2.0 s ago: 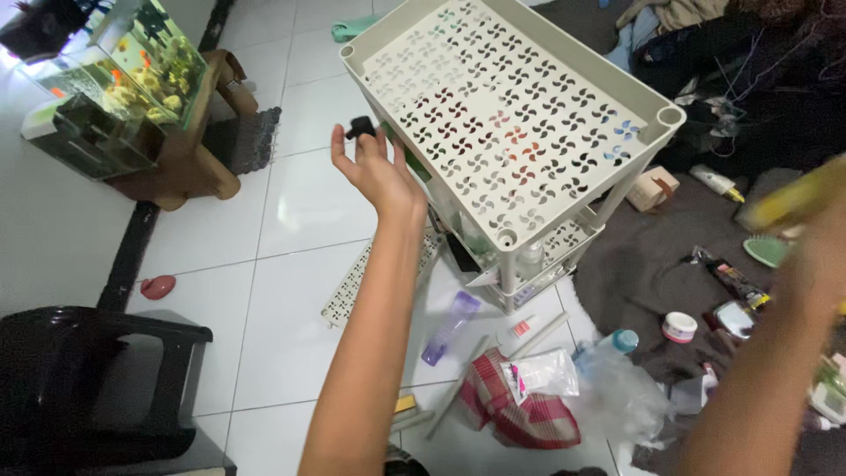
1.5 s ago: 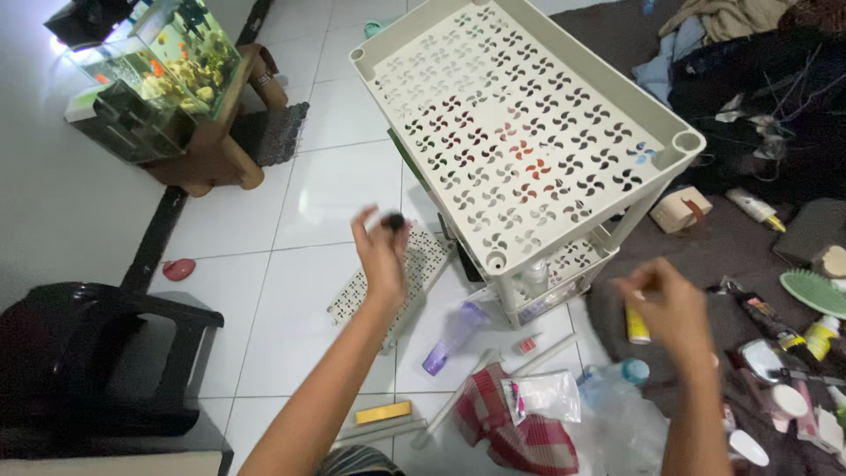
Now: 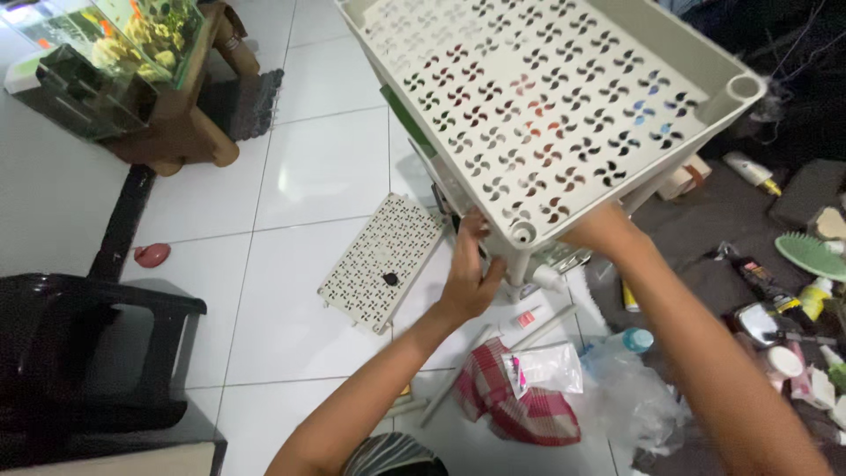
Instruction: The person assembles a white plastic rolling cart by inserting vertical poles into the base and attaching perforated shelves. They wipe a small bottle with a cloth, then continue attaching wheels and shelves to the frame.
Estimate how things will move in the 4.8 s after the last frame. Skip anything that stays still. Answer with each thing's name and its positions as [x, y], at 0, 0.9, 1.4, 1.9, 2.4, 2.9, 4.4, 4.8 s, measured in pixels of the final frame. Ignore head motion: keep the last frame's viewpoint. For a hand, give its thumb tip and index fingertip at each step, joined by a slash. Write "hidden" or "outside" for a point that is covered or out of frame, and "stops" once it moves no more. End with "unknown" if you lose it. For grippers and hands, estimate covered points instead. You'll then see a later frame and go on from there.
bunch of green and white bottles: [555, 267] [682, 265] [686, 258] [683, 252] [674, 265] stops
pair of clear bottles: hidden hidden hidden [411, 290] [558, 374] [543, 402] stops
green and white box: [403, 122] [403, 122] hidden hidden hidden hidden [368, 180] [404, 307]
left hand: [501, 254]/[481, 209] [495, 253]/[510, 234] [513, 231]/[517, 194] [415, 321]/[403, 277] [523, 406]/[531, 377] [444, 287]/[430, 267] [402, 228]/[323, 152] [424, 332]/[369, 265]
right hand: [541, 215]/[534, 186] [650, 288]/[661, 246] [660, 268]/[673, 248] [646, 276]/[664, 260] [606, 297]/[629, 264] [542, 221]/[574, 175] [557, 169]/[569, 156] [533, 169]/[542, 155]

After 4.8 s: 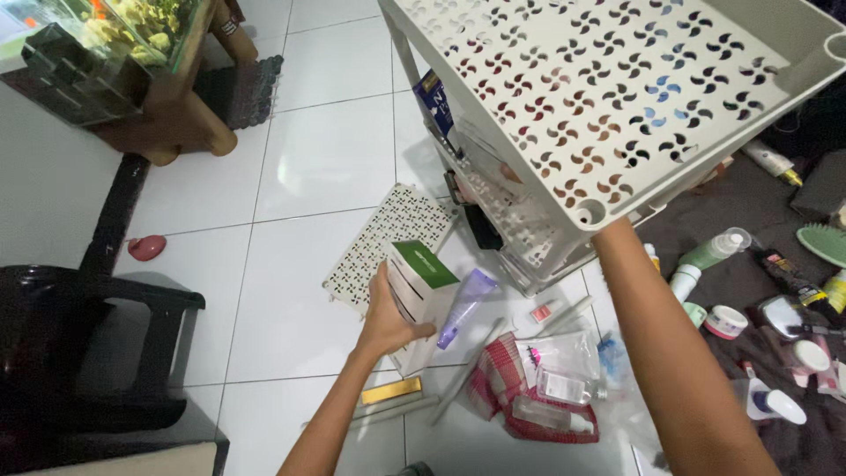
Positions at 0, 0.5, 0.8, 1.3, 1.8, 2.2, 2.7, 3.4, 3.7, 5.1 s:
green and white box: [418, 301] [438, 309] [449, 313] stops
flat red and white box: hidden hidden [461, 131] [460, 146] [381, 268] [372, 339] stops
white box with black print: [496, 178] [496, 178] [496, 178] [531, 206] [489, 182] [440, 199] [427, 242] [428, 302] stops
blue Nikko patch packet: [435, 106] [435, 106] [435, 106] [435, 106] [435, 106] [435, 106] [435, 106] [461, 141] [461, 145] [511, 391]
small orange packet: hidden hidden hidden [588, 256] [549, 233] [512, 212] [491, 250] [533, 323] stops
left hand: [435, 328]/[377, 258] [461, 287]/[398, 229] [507, 180]/[446, 108] [449, 131]/[424, 102] [354, 239]/[341, 212] [372, 211]/[394, 195] [389, 255]/[436, 244] [416, 295]/[403, 287] [436, 182]/[412, 166] [505, 230]/[486, 193]
right hand: [549, 158]/[557, 144] [602, 183]/[618, 156] [615, 145]/[623, 134] [679, 111]/[621, 116] [600, 107]/[562, 104] [496, 176]/[481, 153] [475, 183]/[468, 153] [563, 180]/[572, 149] [545, 202]/[552, 170] [525, 221]/[533, 197]

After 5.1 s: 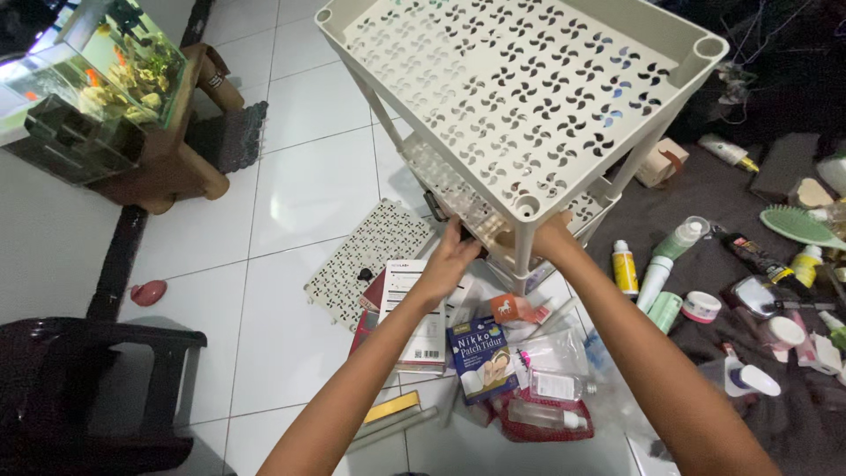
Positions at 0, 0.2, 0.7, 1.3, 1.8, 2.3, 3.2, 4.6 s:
white plastic rolling cart: [516, 132] [516, 132] [519, 130] [641, 164] [706, 172] [709, 197] [748, 153] [483, 118]
flat beige box: [496, 235] [498, 236] [600, 340] [581, 332] [562, 325] [562, 325] [562, 325] hidden
left hand: [479, 245]/[461, 212] [467, 238]/[450, 220] [481, 222]/[470, 217] [604, 149]/[594, 165] [515, 242]/[493, 235] [534, 229]/[520, 218] [561, 191]/[557, 185] [333, 125]/[359, 121]
right hand: [501, 236]/[507, 213] [502, 218]/[503, 193] [590, 312]/[618, 276] [613, 246]/[592, 263] [721, 226]/[682, 240] [576, 281]/[594, 274] outside outside

